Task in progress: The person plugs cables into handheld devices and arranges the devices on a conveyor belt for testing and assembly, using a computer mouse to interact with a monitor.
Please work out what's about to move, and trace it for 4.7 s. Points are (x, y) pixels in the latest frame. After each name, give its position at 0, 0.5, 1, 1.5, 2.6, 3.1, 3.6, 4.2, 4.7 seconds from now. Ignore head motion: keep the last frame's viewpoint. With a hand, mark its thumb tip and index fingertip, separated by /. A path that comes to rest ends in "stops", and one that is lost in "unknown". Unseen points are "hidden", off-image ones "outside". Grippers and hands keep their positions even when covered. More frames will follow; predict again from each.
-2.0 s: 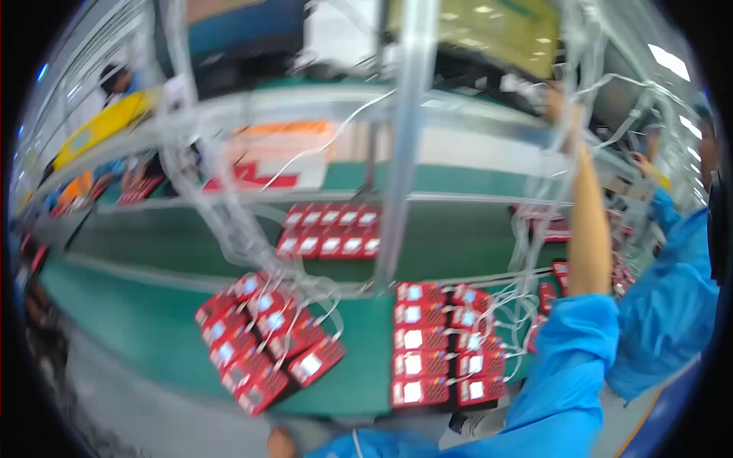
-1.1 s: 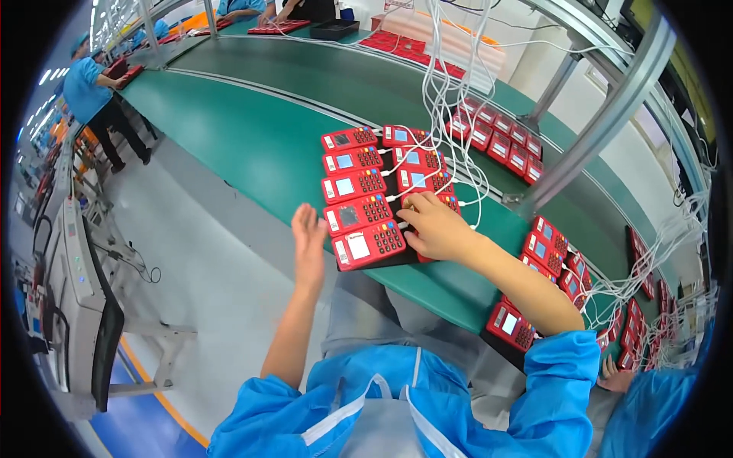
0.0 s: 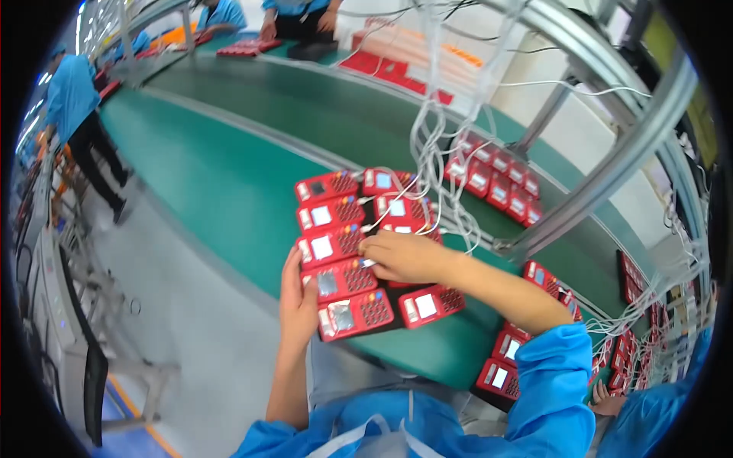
white cable bundle: (421, 160) (419, 184) (425, 166) (422, 162) (373, 102) (419, 134) (398, 129) (289, 164) (289, 164)
red handheld terminal: (326, 187) (326, 187) (326, 187) (326, 187) (309, 183) (326, 181) (333, 190) (322, 186) (322, 186)
left hand: (313, 281)/(302, 250) (306, 283)/(300, 259) (307, 245)/(295, 220) (300, 244)/(291, 219) (281, 168)/(275, 153) (301, 188)/(306, 167) (308, 194)/(302, 172) (424, 333)/(417, 279) (408, 329)/(406, 274)
right hand: (377, 268)/(365, 254) (375, 268)/(373, 255) (373, 244)/(368, 231) (360, 225)/(366, 208) (341, 180)/(339, 173) (348, 178)/(346, 166) (268, 120)/(293, 92) (457, 291)/(454, 278) (456, 290)/(455, 281)

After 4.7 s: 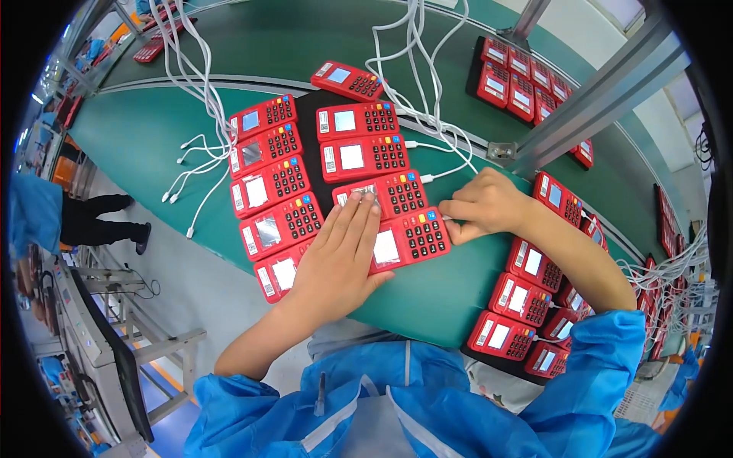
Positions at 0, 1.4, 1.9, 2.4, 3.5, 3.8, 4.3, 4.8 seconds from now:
white cable bundle: (429, 114) (413, 74) (403, 60) (398, 60) (402, 55) (400, 54) (396, 50) (348, 32)
red handheld terminal: (348, 81) (348, 81) (348, 81) (348, 81) (348, 81) (348, 81) (354, 85) (313, 68)
left hand: (388, 276)/(374, 207) (392, 233)/(355, 160) (343, 133)/(337, 111) (337, 145)/(329, 116) (334, 145)/(330, 117) (331, 143)/(328, 113) (334, 90)/(354, 63) (295, 94)/(311, 55)
right hand: (449, 221)/(446, 210) (409, 154)/(409, 142) (403, 122)/(396, 109) (401, 121)/(400, 118) (400, 130)/(394, 120) (396, 121)/(399, 112) (390, 97)/(392, 92) (377, 78)/(390, 65)

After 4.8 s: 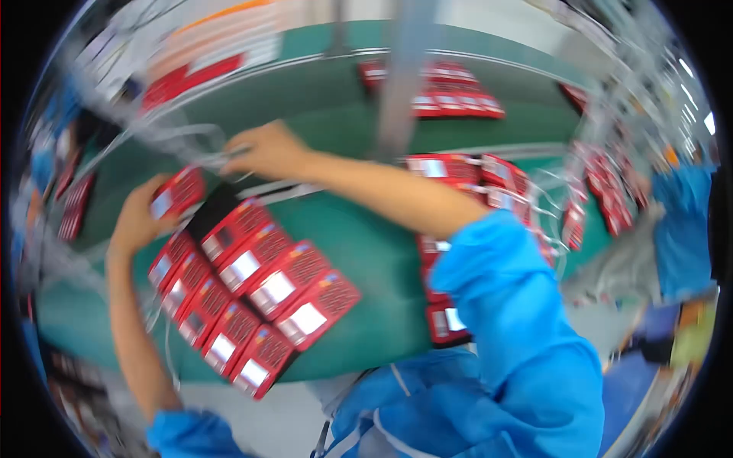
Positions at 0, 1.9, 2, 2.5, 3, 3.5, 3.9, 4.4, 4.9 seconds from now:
white cable bundle: (189, 143) (230, 180) stops
left hand: (177, 224)/(172, 181) (285, 375)/(238, 363) (284, 376)/(238, 364) (293, 365)/(276, 358) (290, 369)/(273, 352) (290, 368)/(254, 334) (283, 362)/(240, 333) (224, 328)/(210, 311) (217, 324)/(210, 305)
right hand: (227, 174)/(234, 152) (350, 305)/(338, 294) (345, 300)/(332, 288) (367, 306)/(348, 292) (349, 315)/(332, 288) (312, 280)/(293, 250) (304, 262)/(289, 238) (293, 260)/(278, 238) (275, 242)/(249, 219)

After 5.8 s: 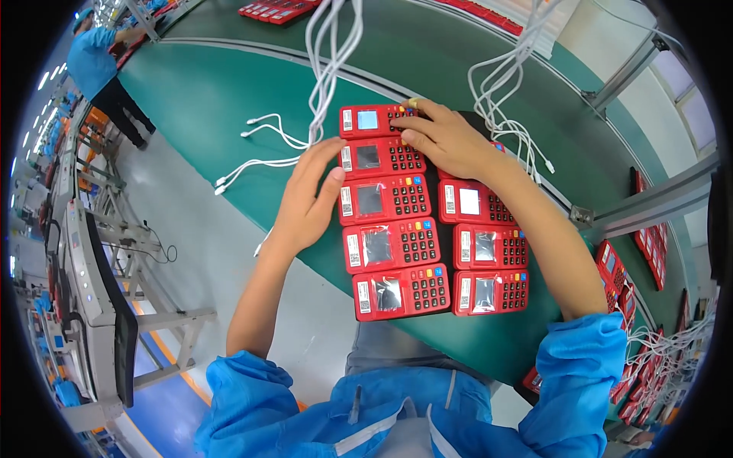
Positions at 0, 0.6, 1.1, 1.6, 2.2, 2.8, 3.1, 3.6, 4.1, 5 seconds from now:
black tray of red terminals: (435, 208) (435, 206) (432, 165) (434, 168) (459, 130) (471, 64) (494, 68) (537, 92) stops
red handheld terminal: (475, 203) (475, 203) (475, 203) (479, 185) (596, 187) (620, 419) (617, 414) hidden hidden hidden
black tray of red terminals: (278, 9) (278, 9) (278, 9) (278, 9) (278, 9) (278, 9) (278, 9) (278, 9) (278, 9) (329, 1)
left hand: (343, 172)/(346, 145) (388, 317)/(383, 258) (374, 263)/(332, 207) (453, 287)/(383, 226) (391, 204)/(371, 113) (399, 67)/(390, 46) (422, 73)/(414, 59) (423, 117)/(419, 92) (288, 70)/(292, 69) (300, 66)/(306, 71)
right hand: (410, 133)/(400, 119) (454, 102)/(452, 99) (507, 152)/(506, 131) (498, 201)/(459, 176) (599, 189)/(595, 158) (610, 432)/(619, 427) (605, 422)/(615, 417) (617, 390)/(632, 376) (344, 57)/(349, 49) (381, 13)/(383, 18)

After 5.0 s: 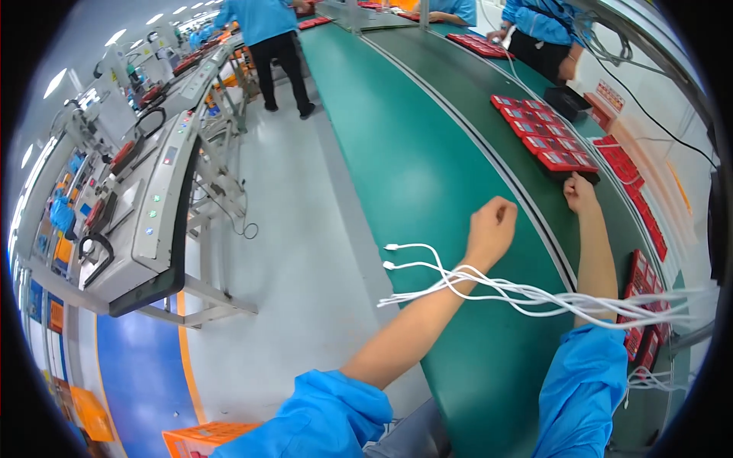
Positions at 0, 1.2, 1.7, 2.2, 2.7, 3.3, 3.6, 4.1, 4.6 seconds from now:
white cable bundle: (504, 292) (504, 292) (531, 349) (516, 301) (534, 334) (556, 362) (553, 358) (578, 346) (586, 365)
black tray of red terminals: (545, 137) (533, 387) stops
left hand: (509, 205)/(509, 210) (444, 454)/(450, 435) outside outside outside/(446, 447) outside/(490, 433) outside/(511, 422) outside/(523, 448) (527, 416)/(526, 409)
right hand: (569, 168)/(569, 175) outside/(529, 437) outside outside outside outside outside/(475, 440) (550, 456)/(534, 416) (560, 426)/(554, 399)

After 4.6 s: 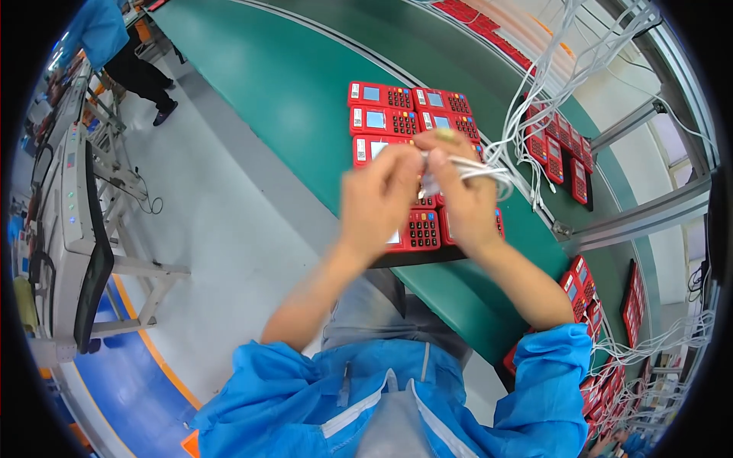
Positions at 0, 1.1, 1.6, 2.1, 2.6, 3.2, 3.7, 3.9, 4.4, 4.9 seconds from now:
white cable bundle: (487, 166) (472, 81) (482, 87) (441, 95) (476, 87) (475, 95) (465, 94) (472, 95) (478, 99) (472, 103)
red handheld terminal: (380, 95) (369, 97) stops
left hand: (396, 152)/(400, 157) (348, 95)/(346, 91) (349, 96)/(348, 92) (352, 94)/(337, 97) (352, 121)/(335, 141) (354, 121)/(339, 140) (363, 138)/(330, 161) (361, 149)/(332, 168) (355, 148)/(335, 167) (355, 145)/(334, 167)
right hand: (438, 150)/(422, 139) (405, 73)/(400, 79) (406, 70)/(408, 79) (436, 145)/(428, 151) (417, 96)/(411, 101) (411, 91)/(408, 98) (443, 137)/(440, 144) (434, 132)/(432, 139) (419, 113)/(416, 124) (416, 113)/(410, 119)

